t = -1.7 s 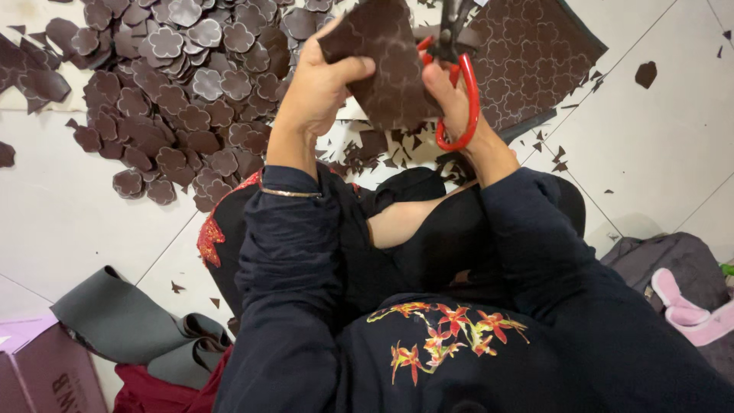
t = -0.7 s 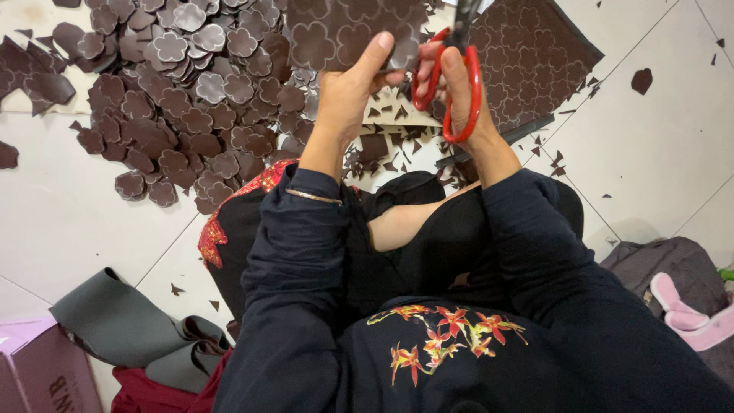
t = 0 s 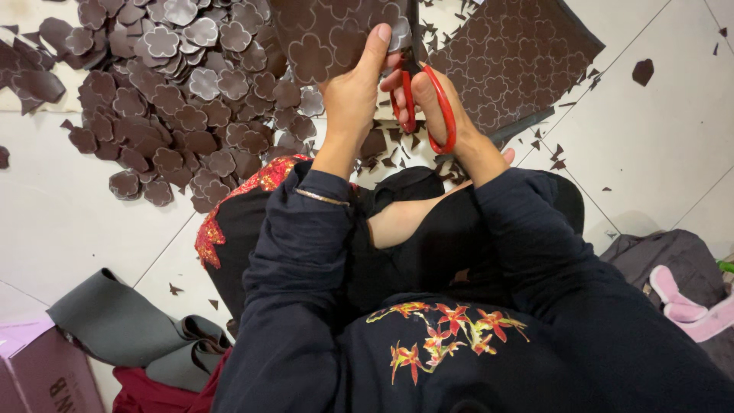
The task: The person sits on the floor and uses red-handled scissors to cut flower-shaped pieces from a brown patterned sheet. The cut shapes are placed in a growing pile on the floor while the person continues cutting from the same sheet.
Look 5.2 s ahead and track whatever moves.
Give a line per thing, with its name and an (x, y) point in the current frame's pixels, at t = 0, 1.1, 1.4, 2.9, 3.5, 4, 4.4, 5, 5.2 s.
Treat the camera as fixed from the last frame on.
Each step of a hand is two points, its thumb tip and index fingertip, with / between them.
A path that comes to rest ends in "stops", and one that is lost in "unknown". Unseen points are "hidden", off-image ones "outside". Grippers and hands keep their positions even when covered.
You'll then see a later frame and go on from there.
red-handled scissors: (416, 78) (422, 76) (419, 77) (423, 73) (430, 69) (429, 69) (446, 57) (470, 46) (491, 27)
brown flower-patterned sheet: (342, 32) (342, 31) (343, 34) (332, 32) (329, 30) (327, 28) (325, 22) (399, 55) (405, 59)
left hand: (381, 32)/(388, 33) (383, 36)/(395, 46) (385, 37)/(407, 61) (375, 41)/(389, 43) (367, 34)/(371, 27) (366, 33)/(369, 25) (358, 40)/(359, 37) (390, 71)/(356, 16) (455, 161)/(465, 110)
right hand: (426, 76)/(387, 86) (450, 78)/(398, 102) (443, 83)/(398, 100) (445, 79)/(404, 102) (440, 77)/(416, 96) (439, 73)/(421, 100) (460, 55)/(416, 72) (436, 53)/(439, 44) (447, 45)/(451, 40)

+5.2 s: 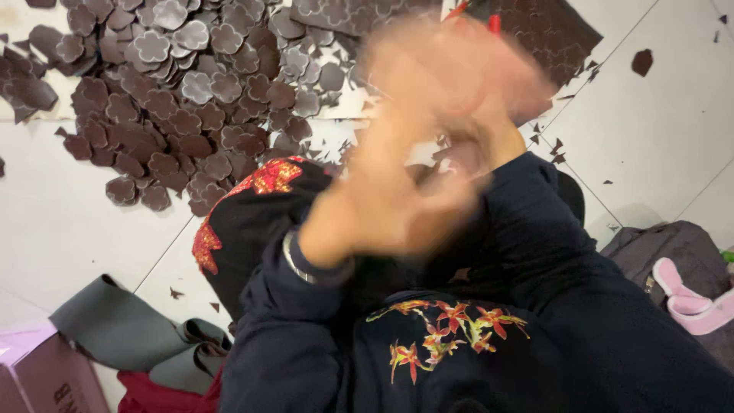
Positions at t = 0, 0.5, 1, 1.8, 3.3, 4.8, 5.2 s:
red-handled scissors: (484, 21) (488, 41) (488, 40) (392, 74) (485, 32) (454, 49) (400, 86)
brown flower-patterned sheet: (398, 55) (412, 63) (420, 52) outside (388, 43) (344, 19) (311, 25)
left hand: (448, 159)/(456, 107) outside (390, 35)/outside outside (345, 61)/(354, 18) (362, 29)/(367, 21) (343, 11)/(345, 6)
right hand: (440, 40)/(444, 35) (448, 44)/(461, 42) (449, 43)/(453, 35) (374, 104)/(372, 87) (461, 27)/(444, 20) (429, 46)/(421, 48) (383, 95)/(379, 91)

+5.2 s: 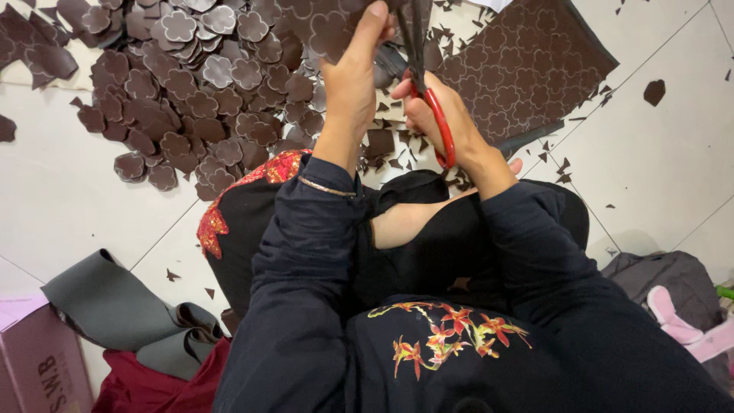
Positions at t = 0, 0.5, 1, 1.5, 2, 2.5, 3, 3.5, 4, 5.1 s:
red-handled scissors: (423, 92) (430, 90) (435, 90) (438, 89) (440, 88) (444, 87) (446, 81) (448, 76) (451, 76) (454, 75)
brown flower-patterned sheet: (342, 23) (373, 29) (373, 34) (371, 36) (369, 37) (369, 34) (383, 28) (380, 24) (388, 23) (403, 22)
left hand: (375, 12)/(377, 8) (409, 28)/(400, 19) (416, 29)/(410, 27) (415, 31)/(410, 29) (416, 31)/(409, 24) (413, 30)/(404, 22) (422, 36)/(417, 34) (421, 36)/(413, 26) (427, 38)/(421, 31) (439, 43)/(438, 58)
right hand: (406, 99)/(401, 94) (426, 104)/(403, 91) (445, 102)/(413, 99) (451, 98)/(418, 104) (449, 95)/(423, 106) (450, 94)/(430, 109) (456, 89)/(425, 102) (460, 84)/(432, 104) (465, 79)/(436, 108) (481, 71)/(428, 99)

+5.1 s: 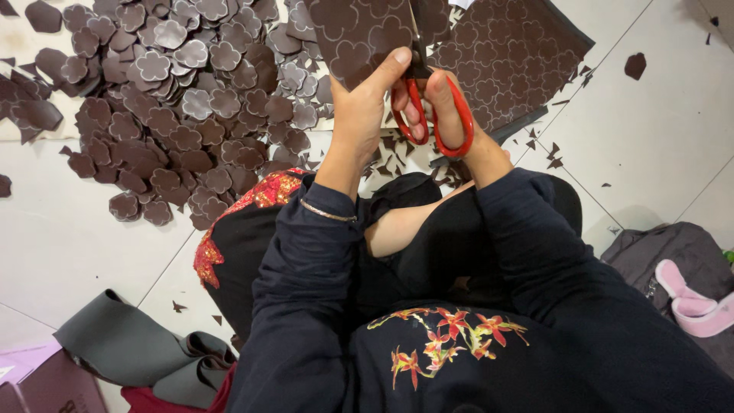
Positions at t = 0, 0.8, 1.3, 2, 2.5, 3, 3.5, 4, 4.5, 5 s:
red-handled scissors: (423, 80) (422, 79) (440, 68) (480, 51) (477, 48) (477, 46) (476, 45) (467, 38) (459, 48) (461, 52)
brown flower-patterned sheet: (365, 37) (364, 41) (352, 44) (347, 26) stops
small brown patterned piece: hidden hidden hidden (409, 78) (409, 78) (409, 78) (409, 78) (415, 29) (398, 48) (411, 38)
left hand: (403, 52)/(405, 66) (400, 57)/(392, 48) (384, 55)/(373, 45) (404, 95)/(394, 67) (402, 98)/(391, 61) (403, 101)/(396, 60) (402, 91)/(386, 59) (388, 51)/(386, 39) (368, 52)/(380, 15) (395, 44)/(392, 25)
right hand: (447, 75)/(403, 106) (442, 76)/(411, 113) (464, 46)/(425, 93) (517, 11)/(462, 50) (511, 11)/(460, 51) (513, 7)/(460, 49) (503, 8)/(457, 49) (460, 24)/(437, 45) (436, 41)/(429, 59) (437, 39)/(429, 54)

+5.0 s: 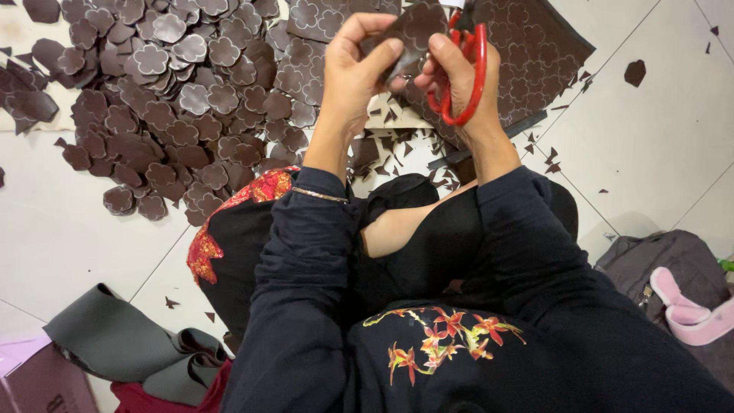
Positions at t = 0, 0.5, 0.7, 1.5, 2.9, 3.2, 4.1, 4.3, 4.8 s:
red-handled scissors: (461, 52) (424, 66) (409, 72) (408, 78) (412, 80) (412, 79) (410, 74) stops
small brown patterned piece: (411, 37) (341, 17) (338, 16) (357, 19) (354, 24) stops
left hand: (395, 42)/(392, 23) (353, 16)/outside (352, 13)/outside (366, 15)/outside (367, 19)/outside (366, 18)/outside (364, 17)/outside (362, 17)/outside (358, 15)/(345, 3)
right hand: (436, 38)/(429, 53) (419, 64)/(397, 68) (407, 84)/(385, 81) (410, 85)/(382, 92) (413, 82)/(399, 104) (414, 80)/(400, 105) (412, 73)/(401, 109) (410, 73)/(402, 111) (411, 78)/(387, 103)

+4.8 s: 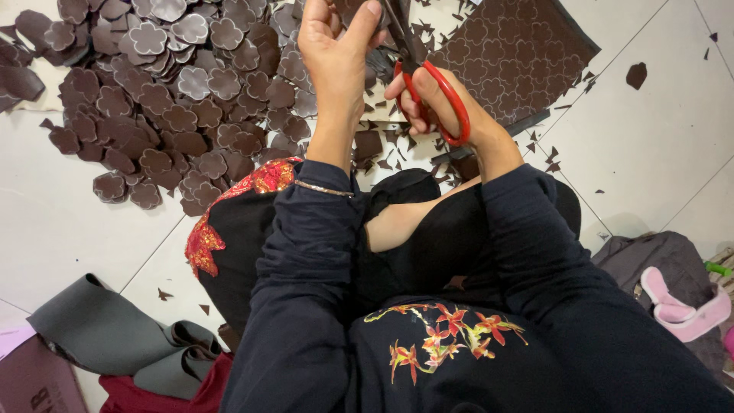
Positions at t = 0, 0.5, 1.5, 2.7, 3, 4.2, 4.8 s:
red-handled scissors: (417, 71) (423, 68) (425, 71) (433, 67) stops
small brown patterned piece: (358, 11) (359, 13) (369, 21) (372, 17) (371, 17) (379, 22) (376, 21)
left hand: (371, 4)/outside (376, 7)/outside (389, 13)/outside (385, 13)/outside (385, 12)/outside (390, 13)/(379, 2) (392, 9)/(372, 0)
right hand: (425, 71)/(396, 96) (427, 68)/(414, 99) (423, 82)/(397, 81) (438, 75)/(425, 95) (436, 65)/(428, 91) (434, 79)/(404, 76) (441, 80)/(421, 90)

